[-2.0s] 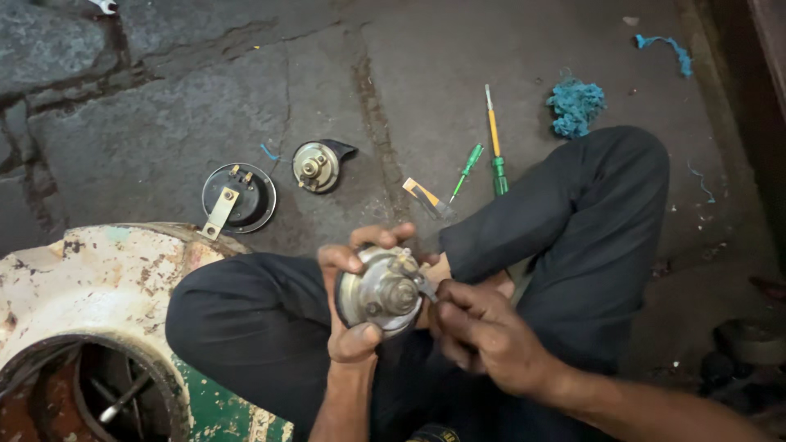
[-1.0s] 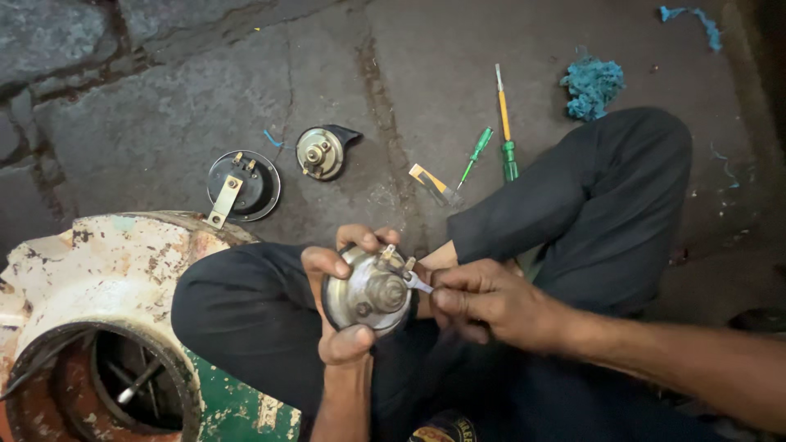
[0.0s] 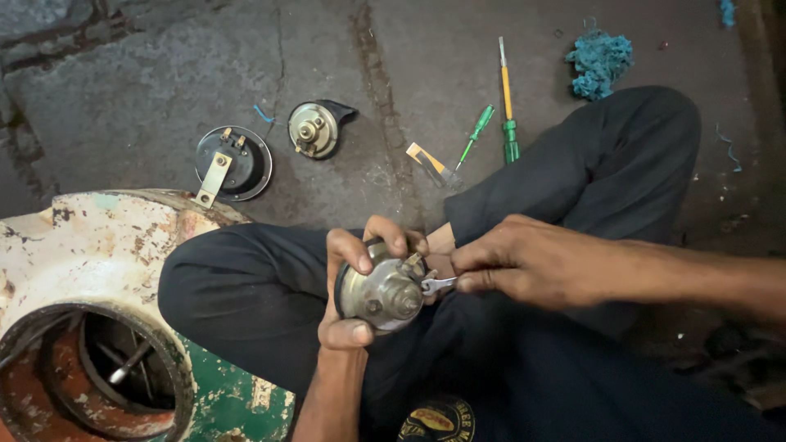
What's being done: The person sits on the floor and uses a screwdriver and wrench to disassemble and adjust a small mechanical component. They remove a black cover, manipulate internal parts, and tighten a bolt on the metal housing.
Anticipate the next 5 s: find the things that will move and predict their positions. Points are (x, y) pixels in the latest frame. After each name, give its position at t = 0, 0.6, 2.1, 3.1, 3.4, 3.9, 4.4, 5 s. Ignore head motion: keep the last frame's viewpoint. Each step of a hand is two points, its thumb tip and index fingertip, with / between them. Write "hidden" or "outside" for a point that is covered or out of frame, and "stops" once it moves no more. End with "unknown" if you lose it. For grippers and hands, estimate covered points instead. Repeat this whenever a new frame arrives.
round silver metal horn: (382, 290) (419, 315) outside (188, 417) (191, 401) (401, 269) (429, 216) (445, 226)
small silver wrench: (452, 282) (482, 308) outside (591, 10) (631, 63) (531, 248) (488, 238) (488, 237)
left hand: (367, 335)/(363, 267) (404, 347)/(422, 285) (174, 384)/(173, 330) (118, 421)/(108, 364) (135, 403)/(127, 336) (389, 307)/(345, 186) (434, 247)/(405, 162) (454, 255)/(435, 171)
right hand: (458, 290)/(429, 284) (503, 311)/(505, 304) outside outside (660, 27)/(639, 29) (550, 250)/(516, 243) (498, 241)/(480, 253) (493, 238)/(479, 253)

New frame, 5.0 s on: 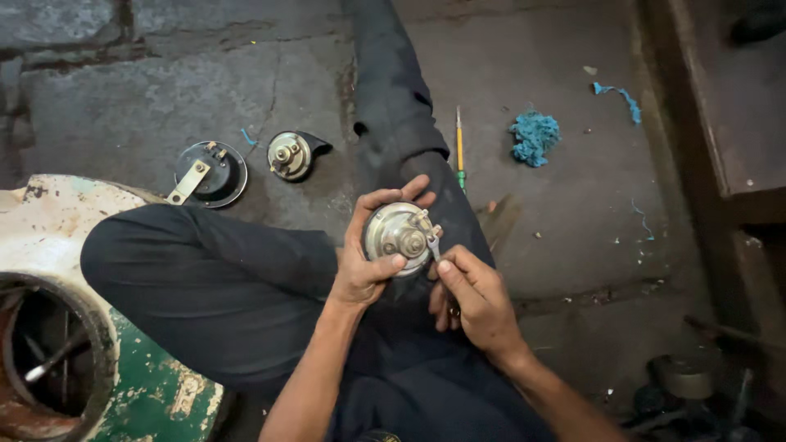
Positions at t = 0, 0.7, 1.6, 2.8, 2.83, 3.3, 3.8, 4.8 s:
small silver wrench: (440, 263) (452, 219) (440, 253) (446, 259) (444, 259) (446, 254) (444, 226) (454, 241)
left hand: (402, 262)/(397, 193) (410, 260)/(401, 192) (411, 254)/(400, 191) (406, 261)/(402, 197) (406, 261)/(402, 197) (410, 264)/(405, 200) (406, 263)/(402, 199) (422, 273)/(437, 192)
right hand: (443, 264)/(431, 278) (455, 219)/(464, 207) (441, 259)/(441, 267) (455, 261)/(449, 276) (453, 262)/(447, 278) (447, 257)/(447, 271) (451, 229)/(454, 215) (464, 245)/(466, 249)

